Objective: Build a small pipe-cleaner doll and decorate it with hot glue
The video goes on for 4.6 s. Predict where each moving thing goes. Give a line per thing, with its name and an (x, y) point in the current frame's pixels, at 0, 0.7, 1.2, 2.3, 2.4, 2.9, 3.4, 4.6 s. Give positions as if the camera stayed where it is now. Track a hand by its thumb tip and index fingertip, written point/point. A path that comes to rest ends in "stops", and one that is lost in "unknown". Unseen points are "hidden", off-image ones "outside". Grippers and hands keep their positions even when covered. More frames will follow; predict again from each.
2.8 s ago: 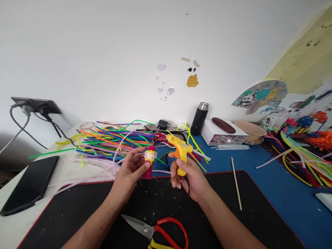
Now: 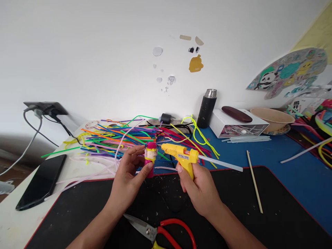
pink and yellow pipe-cleaner doll: (150, 158) (151, 158) (150, 158) (149, 157) (149, 157) (149, 157) (149, 160) (163, 179)
yellow hot glue gun: (182, 156) (182, 156) (182, 156) (182, 156) (182, 156) (182, 157) (189, 151) (189, 151)
left hand: (153, 161)/(144, 149) (153, 162)/(144, 149) (153, 162)/(144, 149) (152, 161)/(143, 148) (152, 161)/(143, 148) (151, 160)/(142, 148) (149, 159)/(143, 147) (162, 178)/(163, 161)
right hand: (178, 165)/(184, 181) (179, 165)/(185, 180) (179, 166)/(185, 179) (178, 165)/(185, 179) (178, 165)/(185, 178) (178, 167)/(184, 180) (181, 160)/(178, 163) (178, 160)/(177, 160)

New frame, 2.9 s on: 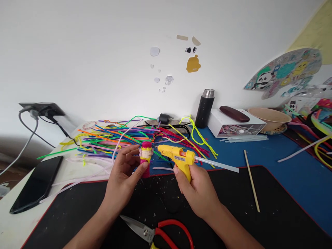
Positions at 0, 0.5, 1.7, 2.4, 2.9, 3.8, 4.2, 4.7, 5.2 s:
pink and yellow pipe-cleaner doll: (146, 158) (146, 161) (160, 180) (162, 180) stops
yellow hot glue gun: (179, 157) (187, 151) (186, 151) (184, 151) stops
left hand: (148, 161)/(139, 148) (145, 160)/(140, 148) (159, 179)/(160, 161) (161, 181)/(161, 162) stops
right hand: (175, 167)/(182, 180) (178, 160)/(175, 164) (175, 160)/(174, 160) (175, 160)/(173, 162) stops

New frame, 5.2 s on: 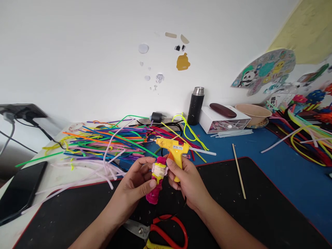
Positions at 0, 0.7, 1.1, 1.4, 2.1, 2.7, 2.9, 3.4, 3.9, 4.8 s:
pink and yellow pipe-cleaner doll: (157, 178) (157, 179) (157, 178) (157, 178) (157, 178) (157, 177) (157, 178) (158, 177) (155, 172) (153, 171)
left hand: (156, 180)/(155, 162) (156, 179)/(155, 162) (156, 179)/(155, 162) (156, 179)/(154, 161) (156, 178)/(155, 161) (155, 178)/(153, 161) (155, 178)/(153, 161) (157, 178)/(154, 162) (154, 174)/(150, 158) (153, 172)/(148, 156)
right hand: (167, 156)/(165, 160) (167, 157)/(166, 162) (167, 156)/(165, 161) (166, 156)/(165, 161) (167, 156)/(167, 163) (167, 156)/(168, 164) (167, 155)/(167, 163) (168, 155)/(167, 158) (172, 152)/(169, 157) (171, 156)/(163, 157)

